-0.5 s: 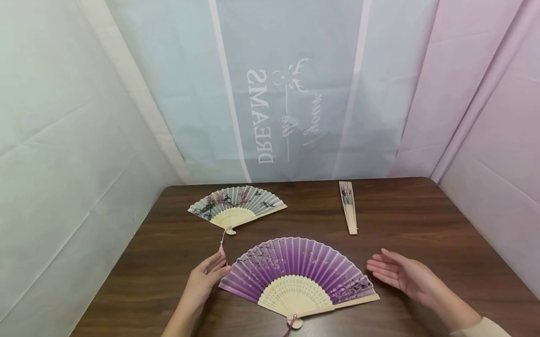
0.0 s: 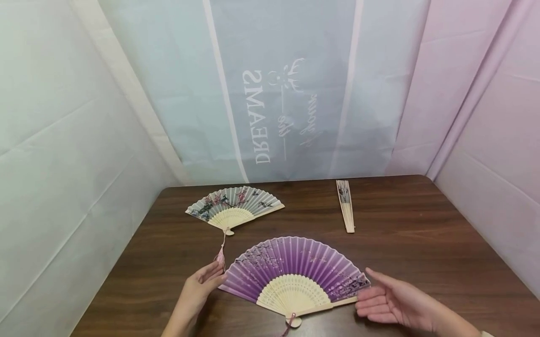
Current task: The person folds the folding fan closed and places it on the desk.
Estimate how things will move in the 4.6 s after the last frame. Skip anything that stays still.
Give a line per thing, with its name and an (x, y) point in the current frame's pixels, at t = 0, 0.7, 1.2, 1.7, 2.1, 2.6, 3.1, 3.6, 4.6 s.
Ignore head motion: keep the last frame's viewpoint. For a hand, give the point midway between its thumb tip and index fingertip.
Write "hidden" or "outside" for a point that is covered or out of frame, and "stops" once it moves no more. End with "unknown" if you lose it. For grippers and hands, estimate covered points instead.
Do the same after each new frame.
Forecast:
purple folding fan: (294, 275) (294, 275) (294, 275) (293, 274) (295, 272) (298, 265) (296, 263) (296, 250) (289, 232)
left hand: (225, 272) (222, 278) (222, 278) (222, 276) (221, 277) (218, 277) (220, 275) (226, 269) (238, 247)
right hand: (371, 288) (339, 314) (332, 310) (330, 307) (331, 304) (337, 296) (337, 296) (336, 282) (327, 259)

